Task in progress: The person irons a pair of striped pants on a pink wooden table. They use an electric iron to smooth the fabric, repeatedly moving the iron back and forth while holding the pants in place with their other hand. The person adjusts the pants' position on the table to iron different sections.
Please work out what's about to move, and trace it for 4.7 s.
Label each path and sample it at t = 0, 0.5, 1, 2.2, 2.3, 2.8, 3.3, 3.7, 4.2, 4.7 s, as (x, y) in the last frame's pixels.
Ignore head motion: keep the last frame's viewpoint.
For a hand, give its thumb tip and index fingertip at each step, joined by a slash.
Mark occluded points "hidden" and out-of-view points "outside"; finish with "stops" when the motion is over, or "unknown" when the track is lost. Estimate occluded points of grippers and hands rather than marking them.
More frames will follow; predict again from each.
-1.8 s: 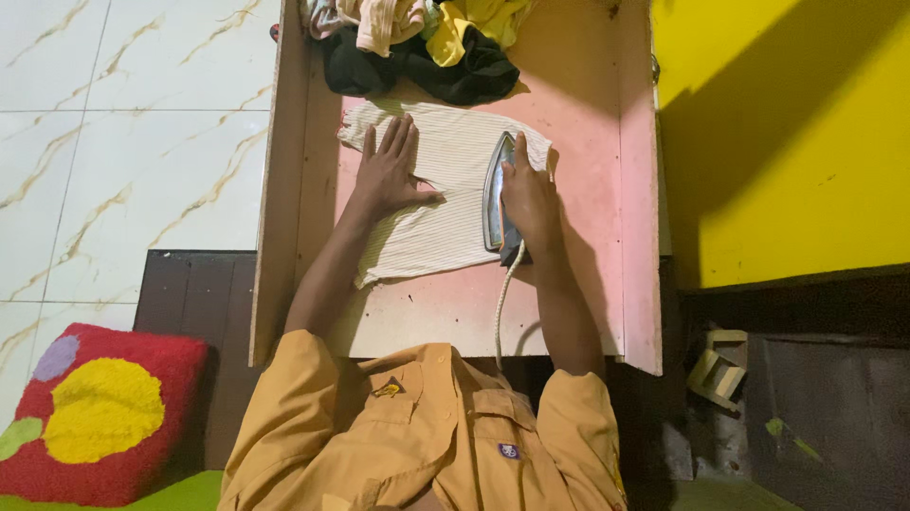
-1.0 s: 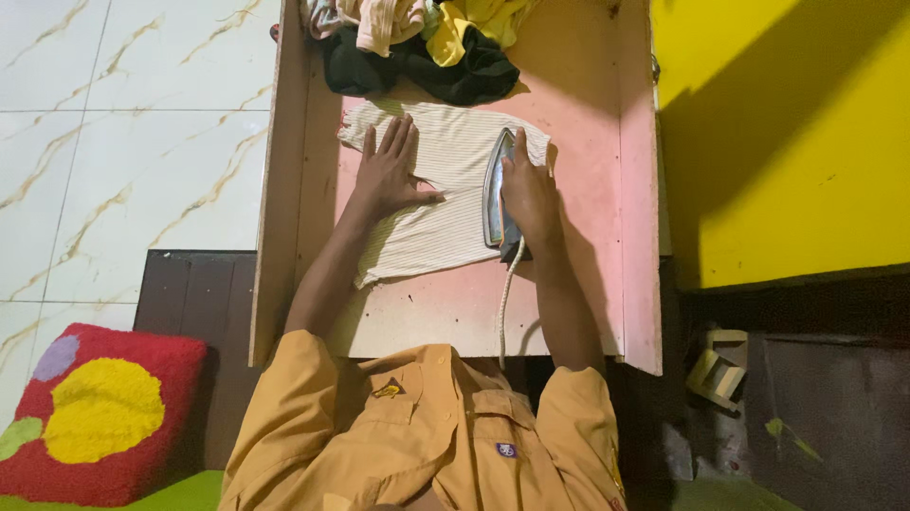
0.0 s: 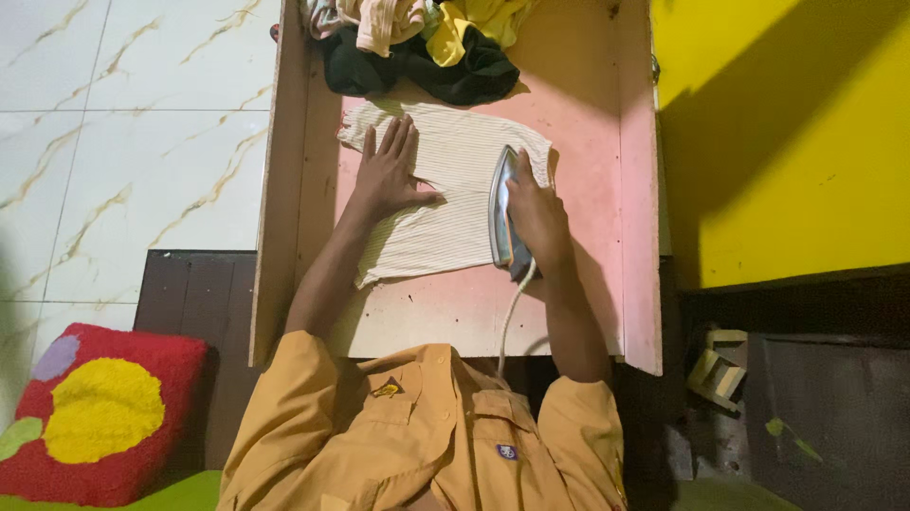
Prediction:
electric iron: (510, 210) (499, 206) (467, 172) (506, 191) (506, 190) (526, 196) (539, 198) (548, 207) (562, 253) (611, 240)
striped pants: (449, 192) (450, 194) (447, 196) (451, 196) (451, 196) (454, 196) (457, 197) (458, 197) (463, 200) (464, 207)
left hand: (444, 202)/(408, 125) (444, 207)/(407, 131) (434, 179)/(398, 125) (442, 193)/(398, 125) (442, 193)/(399, 125) (441, 193)/(399, 125) (442, 194)/(399, 125) (443, 194)/(401, 125) (448, 190)/(430, 130) (566, 252)/(566, 199)
right hand: (507, 182)/(525, 148) (490, 185)/(507, 145) (461, 140)/(476, 104) (510, 154)/(535, 124) (511, 153)/(537, 124) (526, 165)/(551, 131) (544, 166)/(571, 134) (558, 177)/(585, 146) (567, 233)/(602, 206) (616, 245)/(665, 222)

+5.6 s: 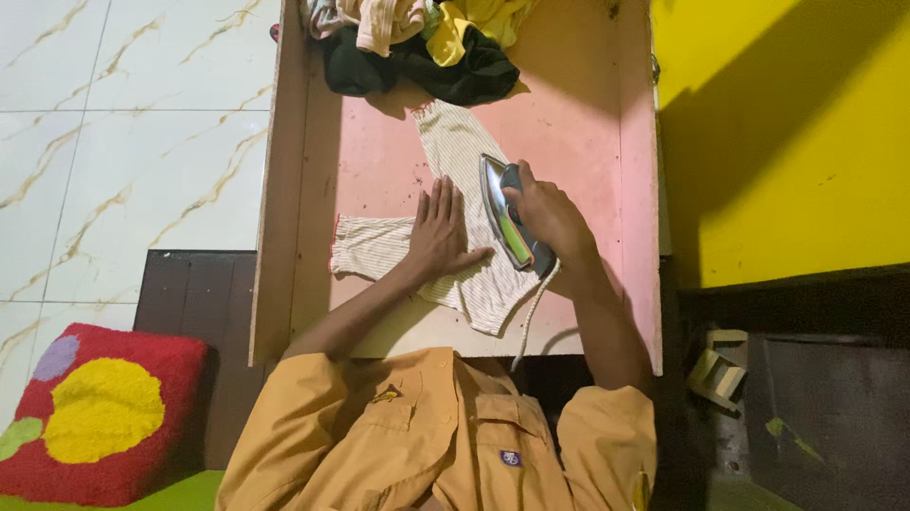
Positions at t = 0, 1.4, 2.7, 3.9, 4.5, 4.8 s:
left hand: (493, 251)/(451, 189) (484, 276)/(450, 191) (485, 274)/(450, 192) (484, 275)/(451, 193) (481, 276)/(451, 194) (477, 279)/(452, 196)
right hand: (505, 192)/(523, 164) (499, 172)/(513, 140) (500, 178)/(518, 146) (505, 178)/(526, 146) stops

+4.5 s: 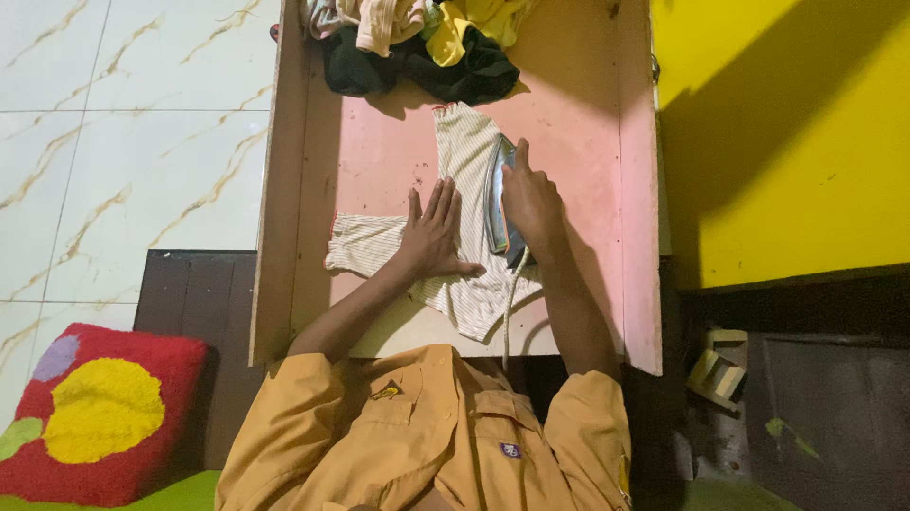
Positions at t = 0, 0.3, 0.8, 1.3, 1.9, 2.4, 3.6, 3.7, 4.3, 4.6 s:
electric iron: (506, 199) (510, 202) (518, 194) (484, 174) (489, 176) (495, 182) (503, 184) (504, 179) (519, 181) (516, 180)
right hand: (503, 171)/(526, 141) (506, 172)/(527, 141) (517, 164)/(538, 133) (476, 144)/(488, 109) (480, 144)/(494, 110) (487, 150)/(500, 118) (497, 154)/(515, 122) (497, 149)/(514, 116) (512, 153)/(526, 120) (513, 148)/(530, 115)

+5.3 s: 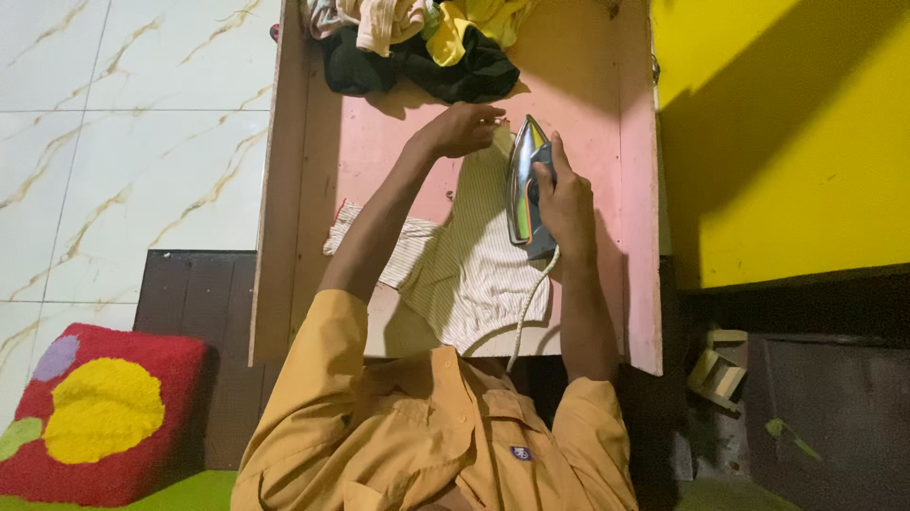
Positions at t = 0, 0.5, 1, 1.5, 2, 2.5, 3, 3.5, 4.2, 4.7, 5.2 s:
electric iron: (532, 189) (536, 187) (507, 187) (525, 195) (514, 185) (509, 177) (520, 167) (473, 172) (498, 171) (503, 157) (506, 169)
left hand: (491, 137)/(503, 114) (482, 131)/(479, 123) (474, 137)/(469, 118) (498, 120)/(486, 112) (479, 163)/(477, 125) (475, 212)/(461, 132) (455, 164)/(447, 123) (445, 187)/(441, 151) (451, 201)/(451, 166) stops
right hand: (537, 164)/(557, 132) (540, 167)/(559, 134) (502, 159)/(517, 124) (522, 170)/(540, 132) (504, 157)/(517, 121) (503, 142)/(520, 110) (515, 134)/(531, 102) (468, 139)/(479, 103) (494, 140)/(511, 106) (501, 121)/(518, 91) (503, 136)/(521, 105)

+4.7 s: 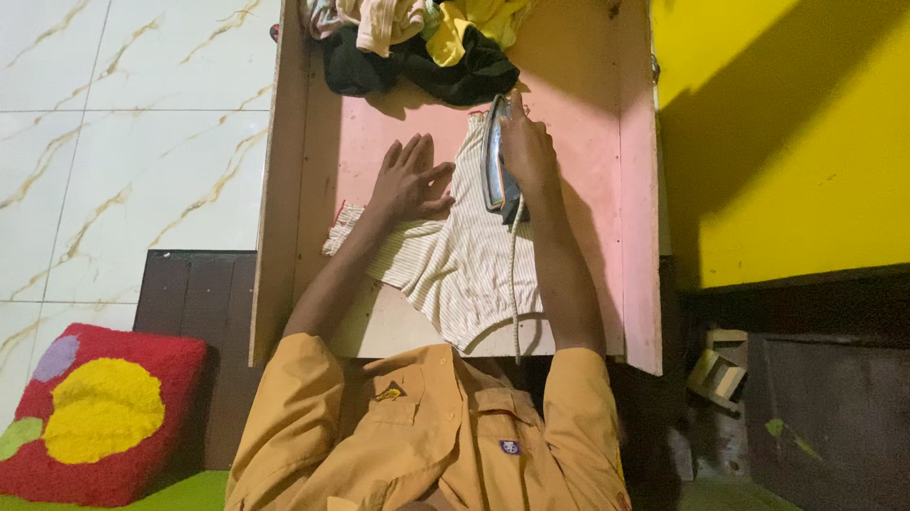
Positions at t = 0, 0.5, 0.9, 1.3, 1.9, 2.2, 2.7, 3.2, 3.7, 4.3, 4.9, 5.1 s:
electric iron: (503, 158) (506, 170) (507, 174) (508, 178) (503, 171) (503, 170) (477, 210) (479, 228) (497, 241) (523, 247) (526, 235) (513, 214)
right hand: (502, 122)/(519, 92) (504, 137)/(522, 105) (504, 140)/(524, 109) (506, 146)/(526, 113) (499, 138)/(520, 105) (502, 135)/(521, 103) (470, 185)/(482, 147) (471, 207)/(484, 169) (490, 221)/(505, 184) (523, 228)/(541, 193) (523, 214)/(543, 177) (505, 195)/(526, 158)

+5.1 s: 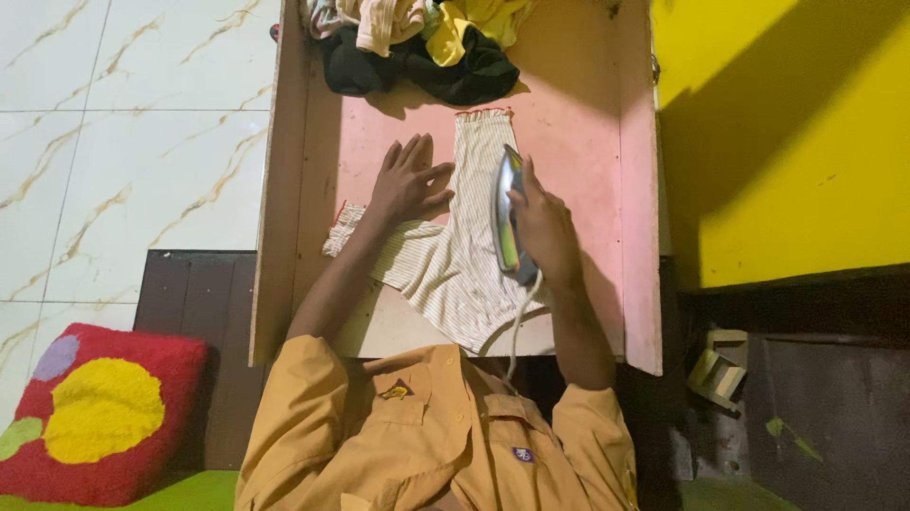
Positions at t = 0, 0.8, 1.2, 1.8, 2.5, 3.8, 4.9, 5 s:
electric iron: (516, 214) (500, 205) (500, 207) (505, 207) (513, 222) (502, 237) (482, 259) (481, 259)
right hand: (508, 195)/(529, 158) (493, 185)/(519, 150) (493, 186)/(519, 150) (498, 186)/(526, 149) (507, 201)/(535, 162) (496, 222)/(514, 181) (475, 244)/(490, 202) (473, 248)/(484, 205)

